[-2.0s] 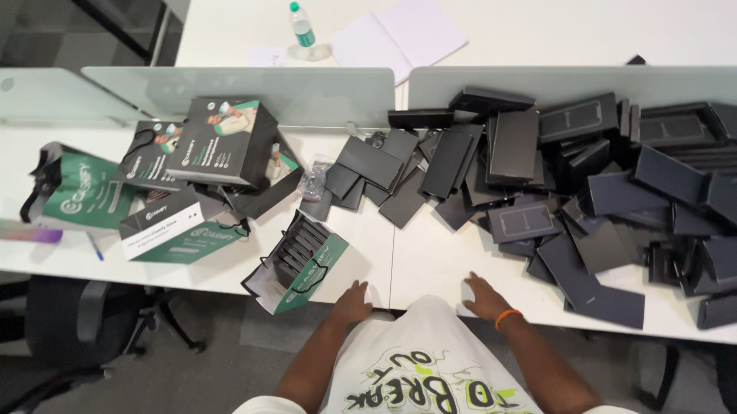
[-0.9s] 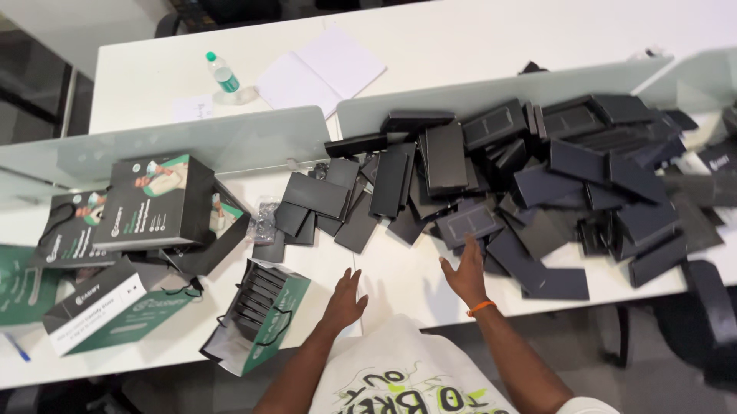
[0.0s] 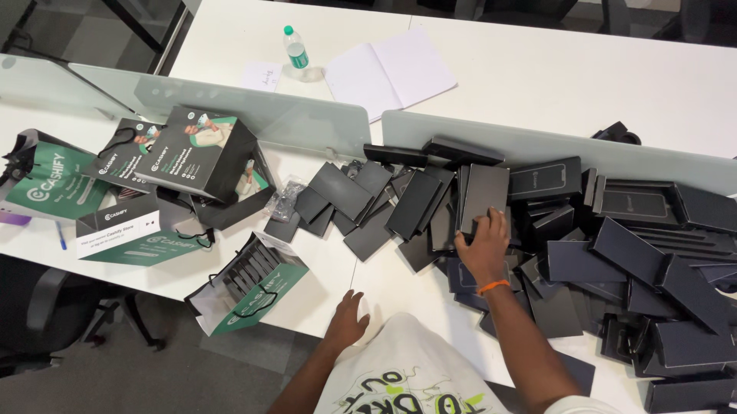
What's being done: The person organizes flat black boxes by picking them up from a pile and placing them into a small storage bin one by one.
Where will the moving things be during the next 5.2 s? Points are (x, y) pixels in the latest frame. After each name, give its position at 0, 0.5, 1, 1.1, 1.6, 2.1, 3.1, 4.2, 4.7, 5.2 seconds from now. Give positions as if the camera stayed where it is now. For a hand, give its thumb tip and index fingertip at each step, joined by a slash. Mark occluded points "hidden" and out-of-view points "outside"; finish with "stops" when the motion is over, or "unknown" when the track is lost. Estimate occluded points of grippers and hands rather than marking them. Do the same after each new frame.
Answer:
flat black box with phone outline: (485, 199) (507, 219) (431, 269) (428, 272) (416, 269) (414, 279) (350, 282) (234, 289) (227, 295) (224, 298)
left hand: (368, 316)/(360, 291) (390, 294)/(385, 272) (403, 266)/(400, 243) (403, 269)/(399, 248) (376, 260)/(369, 241) (371, 262)/(370, 250) (317, 280)/(328, 272) (269, 334)/(274, 312) (264, 338)/(273, 318) (240, 332)/(253, 320)
right hand: (459, 234)/(477, 220) (545, 252)/(527, 238) (477, 266)/(445, 264) (473, 267)/(440, 266) (471, 264)/(436, 266) (446, 299)/(442, 266) (374, 314)/(386, 252) (272, 290)/(271, 268) (252, 296)/(252, 274) (245, 310)/(240, 290)

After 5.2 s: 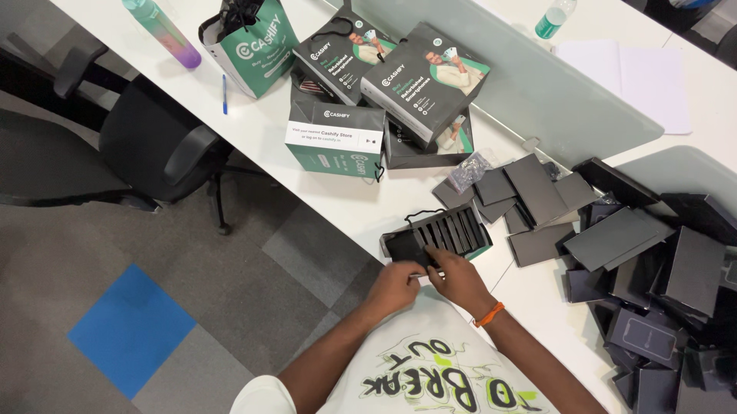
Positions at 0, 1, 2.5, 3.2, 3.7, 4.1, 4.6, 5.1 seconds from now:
open green paper bag of black boxes: (436, 238) (437, 240) (439, 245) (432, 237) (408, 236) stops
left hand: (416, 288)/(426, 279) (406, 260)/(386, 227) (428, 273)/(415, 237) (423, 249)/(424, 235) (479, 296)/(462, 299) (458, 308)/(455, 290) (463, 323)/(458, 304) (461, 319)/(453, 304)
right hand: (429, 268)/(427, 246) (436, 279)/(427, 265) (455, 283)/(453, 275) (497, 289)/(498, 283) (532, 319)/(531, 312) (570, 331)/(570, 324) (632, 293)/(674, 276) (645, 284)/(670, 268)

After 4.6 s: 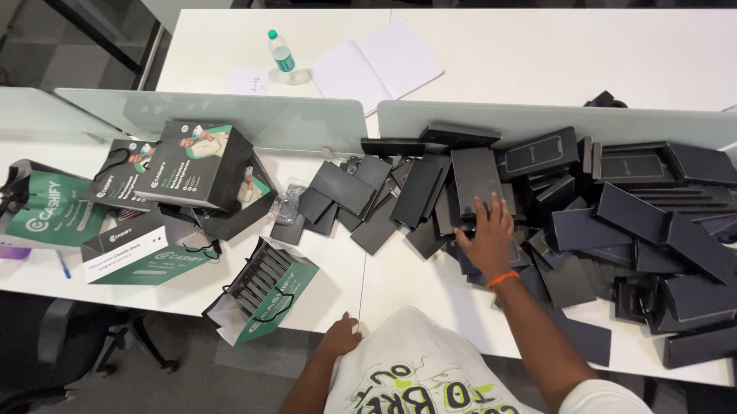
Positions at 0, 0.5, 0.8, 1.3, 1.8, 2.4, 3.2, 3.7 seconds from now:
flat black box with phone outline: (477, 182) (485, 180) (480, 206) (443, 251) (426, 256) (433, 247) (433, 257) (422, 265)
left hand: (363, 333)/(357, 316) (360, 330)/(354, 319) (373, 319)/(369, 307) (404, 257)/(402, 234) (377, 264)/(393, 266) (384, 265)/(392, 265) (398, 271)/(406, 275) (428, 295)/(388, 238)
right hand: (458, 231)/(477, 199) (471, 216)/(480, 192) (515, 223)/(500, 218) (477, 235)/(463, 222) (458, 256)/(468, 217) (467, 242)/(465, 224) (462, 246)/(457, 242) (445, 259)/(436, 250)

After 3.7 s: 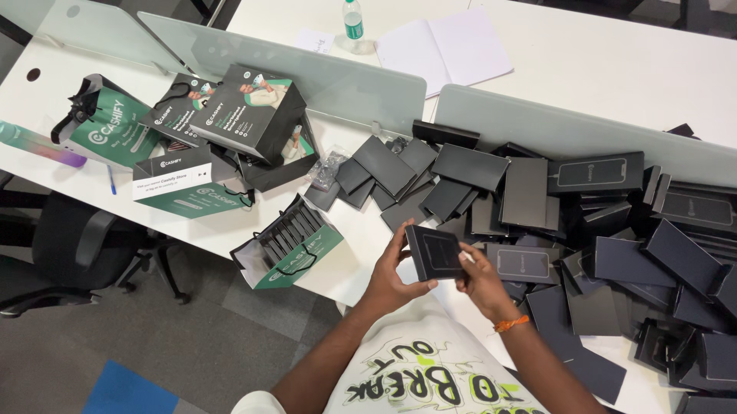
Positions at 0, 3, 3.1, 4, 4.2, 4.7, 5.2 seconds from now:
flat black box with phone outline: (436, 253) (263, 244) (258, 247) (268, 257) (270, 253) (265, 257) (260, 255)
right hand: (461, 256)/(454, 246) (285, 245)/(277, 226) (281, 250)/(274, 231) (281, 273)/(274, 260) (286, 275)/(268, 260) (284, 269)/(273, 253) (292, 249)/(289, 242)

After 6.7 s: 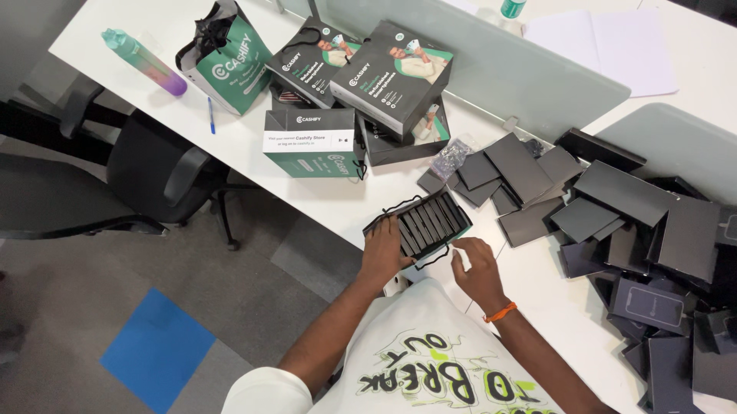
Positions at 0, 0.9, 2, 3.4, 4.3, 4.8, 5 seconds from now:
flat black box with phone outline: (689, 236) (689, 236) (689, 236) (735, 231) (597, 266) (596, 279) (620, 280)
open green paper bag of black boxes: (419, 230) (404, 227) (425, 240) stops
left hand: (412, 262)/(392, 216) (415, 252)/(393, 209) (465, 314)/(451, 288) (628, 406)/(638, 411) (568, 259)/(563, 253) (584, 284)/(582, 261) (591, 294)/(591, 268)
right hand: (456, 252)/(454, 244) (570, 318)/(571, 311) (635, 281)/(654, 261) (722, 268)/outside (619, 306)/(610, 288) (589, 310)/(589, 301) (597, 310)/(596, 296)

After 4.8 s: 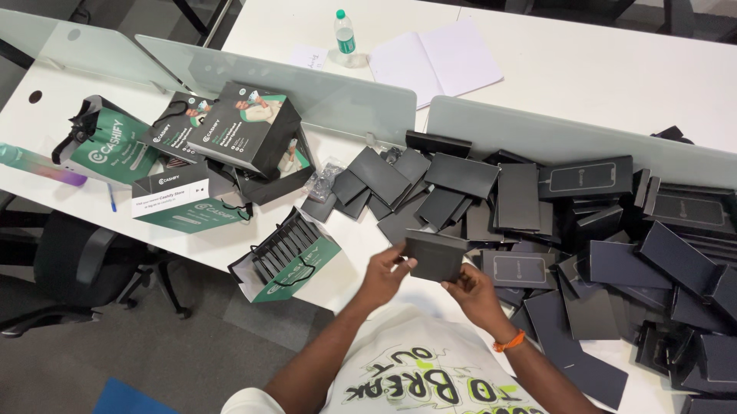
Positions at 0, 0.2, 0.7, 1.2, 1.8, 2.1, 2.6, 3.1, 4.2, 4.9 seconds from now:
flat black box with phone outline: (434, 255) (446, 251) (452, 254) (455, 259) (446, 245) (444, 237) (422, 242) (418, 236) (411, 244) (414, 252)
left hand: (415, 262)/(414, 241) (420, 269)/(421, 246) (414, 270)/(419, 248) (417, 279)/(417, 248) (398, 247)/(408, 236) (405, 253)/(408, 239) (399, 261)/(413, 246) (415, 267)/(419, 256) (424, 270)/(423, 255) (376, 245)/(383, 242)
right hand: (443, 285)/(445, 277) (438, 284)/(438, 271) (481, 241)/(492, 212) (490, 244)/(486, 231) (478, 248)/(485, 235) (476, 248)/(485, 236) (440, 271)/(447, 252) (440, 269)/(441, 262) (437, 271)/(441, 259) (452, 262)/(462, 259)

